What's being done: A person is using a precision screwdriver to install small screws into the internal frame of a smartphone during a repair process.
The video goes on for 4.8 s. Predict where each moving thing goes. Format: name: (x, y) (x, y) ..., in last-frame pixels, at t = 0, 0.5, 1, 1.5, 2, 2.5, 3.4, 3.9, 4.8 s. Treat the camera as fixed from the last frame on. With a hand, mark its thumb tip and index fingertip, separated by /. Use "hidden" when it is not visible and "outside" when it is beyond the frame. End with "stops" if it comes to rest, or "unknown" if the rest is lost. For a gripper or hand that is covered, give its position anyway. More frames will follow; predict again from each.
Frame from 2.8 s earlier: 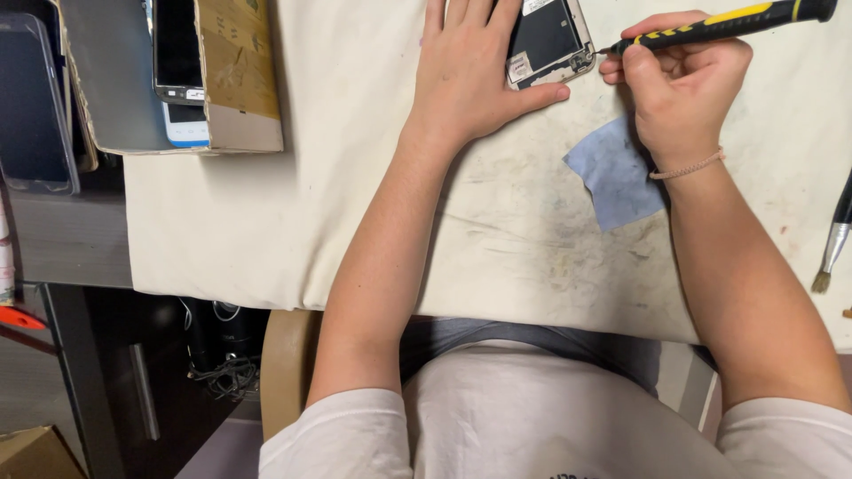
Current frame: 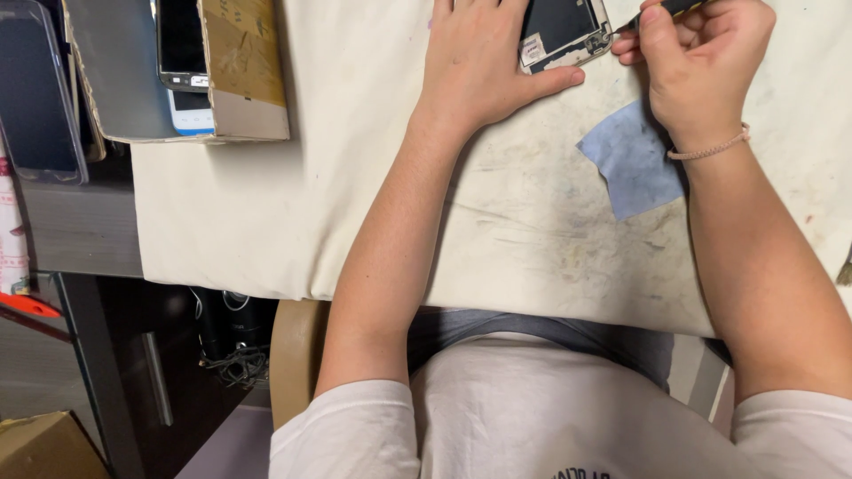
black and yellow precision screwdriver: (672, 7) (672, 6) outside outside (692, 7) outside outside outside outside
opened smartphone with exposed frame: hidden hidden (570, 10) outside stops
right hand: outside/(644, 32) outside/(643, 31) (610, 12)/(645, 21) outside (609, 33)/outside (607, 26)/outside (632, 24)/(617, 12) (602, 28)/outside (615, 21)/outside

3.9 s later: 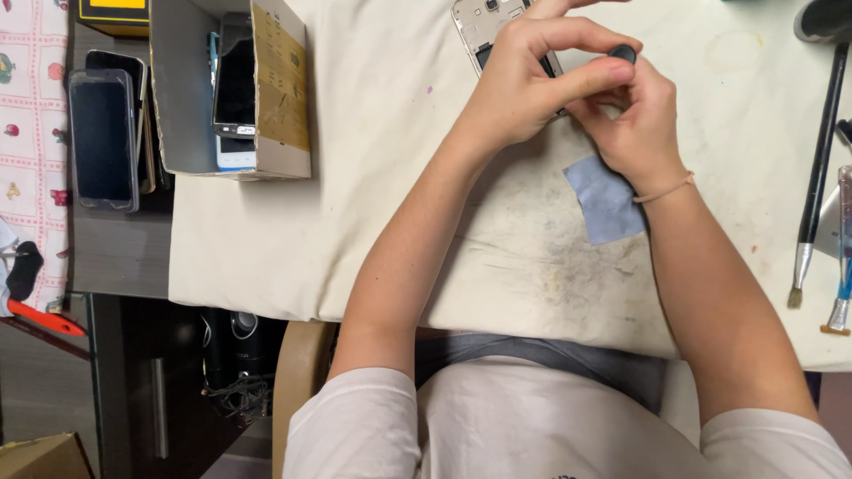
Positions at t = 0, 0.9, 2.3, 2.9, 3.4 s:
black and yellow precision screwdriver: (618, 60) (618, 61) (659, 61) (680, 69) (667, 78)
opened smartphone with exposed frame: (503, 43) (503, 43) (516, 51) (524, 50) (527, 58)
left hand: (625, 66)/(631, 54) (623, 69)/(631, 57) (559, 125)/(535, 10) (576, 114)/(530, 6) (558, 136)/(528, 25)
right hand: (568, 92)/(589, 68) (577, 87)/(580, 69) (626, 47)/(623, 32) (638, 55)/(637, 54) (618, 68)/(618, 68)

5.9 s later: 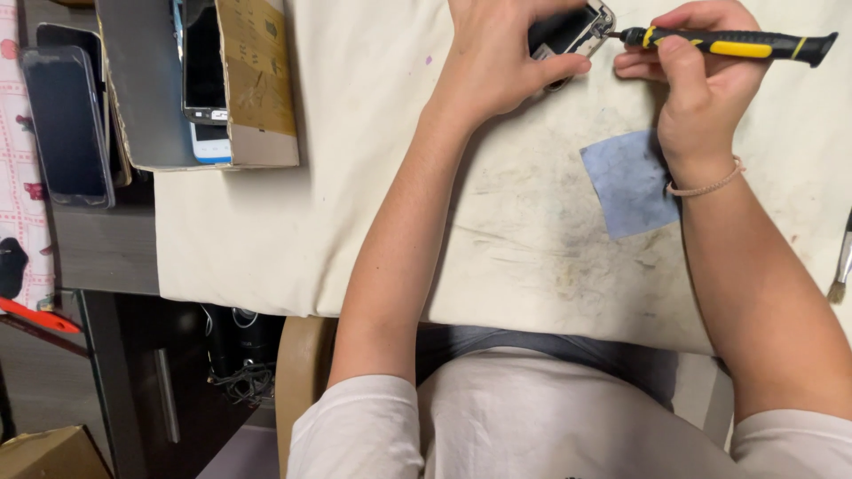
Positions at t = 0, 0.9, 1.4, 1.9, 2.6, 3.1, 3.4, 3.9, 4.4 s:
black and yellow precision screwdriver: (726, 44) (721, 43) (717, 41) (729, 32) (722, 6) (706, 11) (679, 1) outside outside
opened smartphone with exposed frame: (546, 27) (535, 7) outside outside outside outside outside outside outside
left hand: (589, 66)/(587, 3) (598, 43)/(603, 47) (601, 43)/(611, 42) (601, 52)/(610, 45) (600, 82)/outside (589, 88)/outside outside outside outside
right hand: (669, 35)/(668, 22) (662, 34)/(659, 27) (625, 38)/(637, 24) (632, 28)/(636, 29) (631, 10)/(642, 15) (618, 19)/(629, 27) (602, 17)/(598, 25) (620, 35)/(618, 36) (592, 36)/outside

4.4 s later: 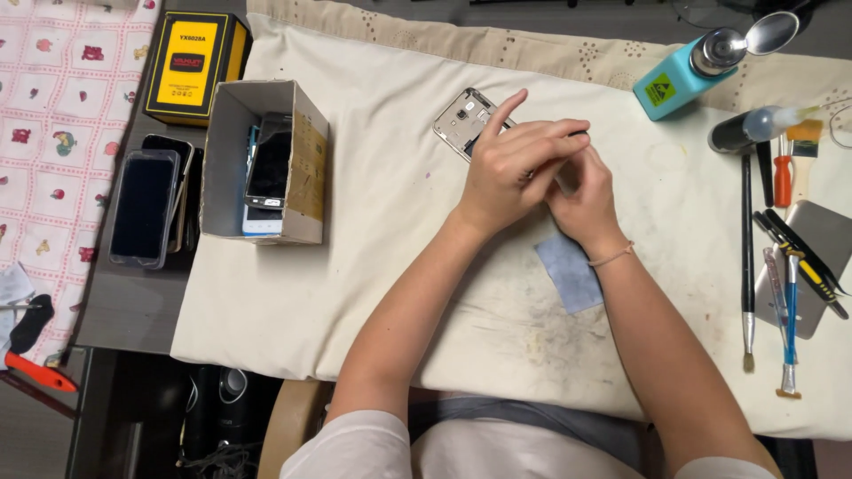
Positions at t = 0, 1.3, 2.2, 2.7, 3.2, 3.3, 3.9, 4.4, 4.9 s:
black and yellow precision screwdriver: (574, 138) (590, 151) (644, 130) (622, 139) (630, 141) (631, 144) (606, 152) stops
opened smartphone with exposed frame: (481, 133) (481, 133) (495, 145) (489, 151) (486, 153) (487, 152) (480, 148) stops
left hand: (552, 144)/(581, 144) (576, 157)/(599, 160) (511, 194)/(516, 120) (523, 193)/(494, 121) (528, 188)/(485, 122) (530, 181)/(483, 125) (528, 169)/(473, 124) stops
right hand: (543, 170)/(550, 140) (562, 158)/(563, 157) (603, 130)/(600, 129) (583, 136)/(580, 137) (590, 134)/(585, 143) (589, 137)/(585, 145) (562, 145)/(563, 151) (562, 147)/(563, 154) (560, 143)/(562, 158)

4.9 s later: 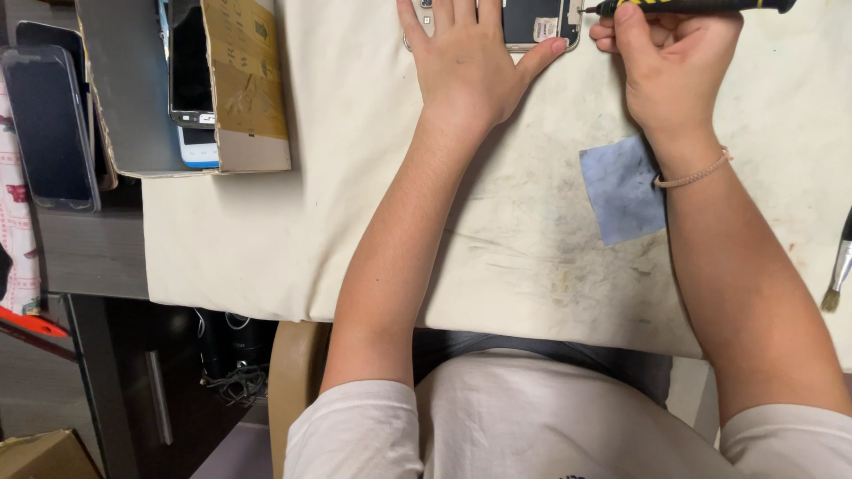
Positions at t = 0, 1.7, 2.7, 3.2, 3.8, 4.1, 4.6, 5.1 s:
black and yellow precision screwdriver: (692, 4) hidden outside outside outside outside outside outside
opened smartphone with exposed frame: (495, 16) (440, 11) (468, 7) (470, 12) (455, 14) (452, 14) (462, 9) (457, 9)
left hand: (565, 41)/outside outside (537, 4)/outside (513, 26)/outside (528, 22)/outside (536, 27)/outside (534, 23)/outside (555, 23)/outside
right hand: outside/(621, 20) outside/(609, 6) outside outside outside outside/(611, 2) outside outside

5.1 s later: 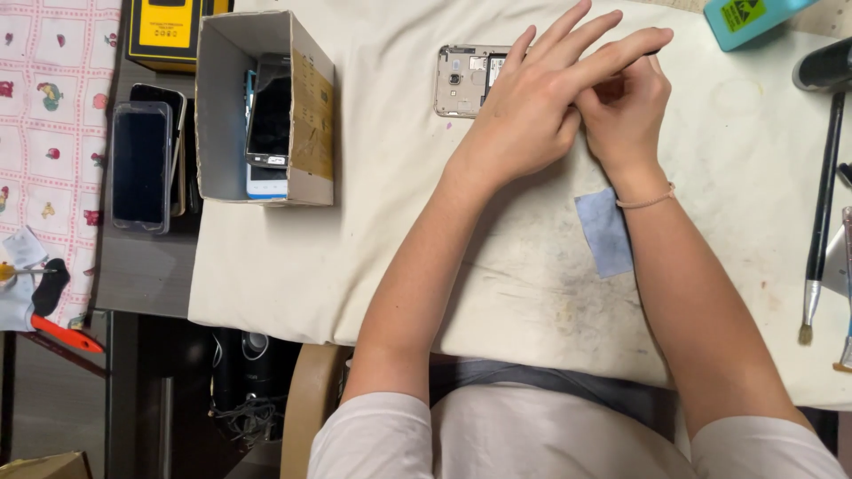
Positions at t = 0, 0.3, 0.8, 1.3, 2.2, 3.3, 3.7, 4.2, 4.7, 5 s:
black and yellow precision screwdriver: (626, 69) (618, 64) (605, 58) (736, 39) (683, 52) (671, 86) (650, 100) stops
opened smartphone with exposed frame: (493, 81) (491, 82) (490, 81) (507, 83) (505, 101) (498, 90) stops
left hand: (563, 95)/(655, 35) (551, 100)/(646, 29) (546, 94)/(639, 19) (545, 112)/(543, 49) (549, 124)/(532, 67) (545, 107)/(515, 59) (542, 100)/(504, 64) stops
right hand: (580, 77)/(591, 67) (582, 79)/(596, 75) (566, 66)/(604, 83) (677, 31)/(679, 42) (627, 60)/(618, 68) (608, 61)/(616, 77) (589, 80)/(597, 87) (584, 82)/(590, 89) stops

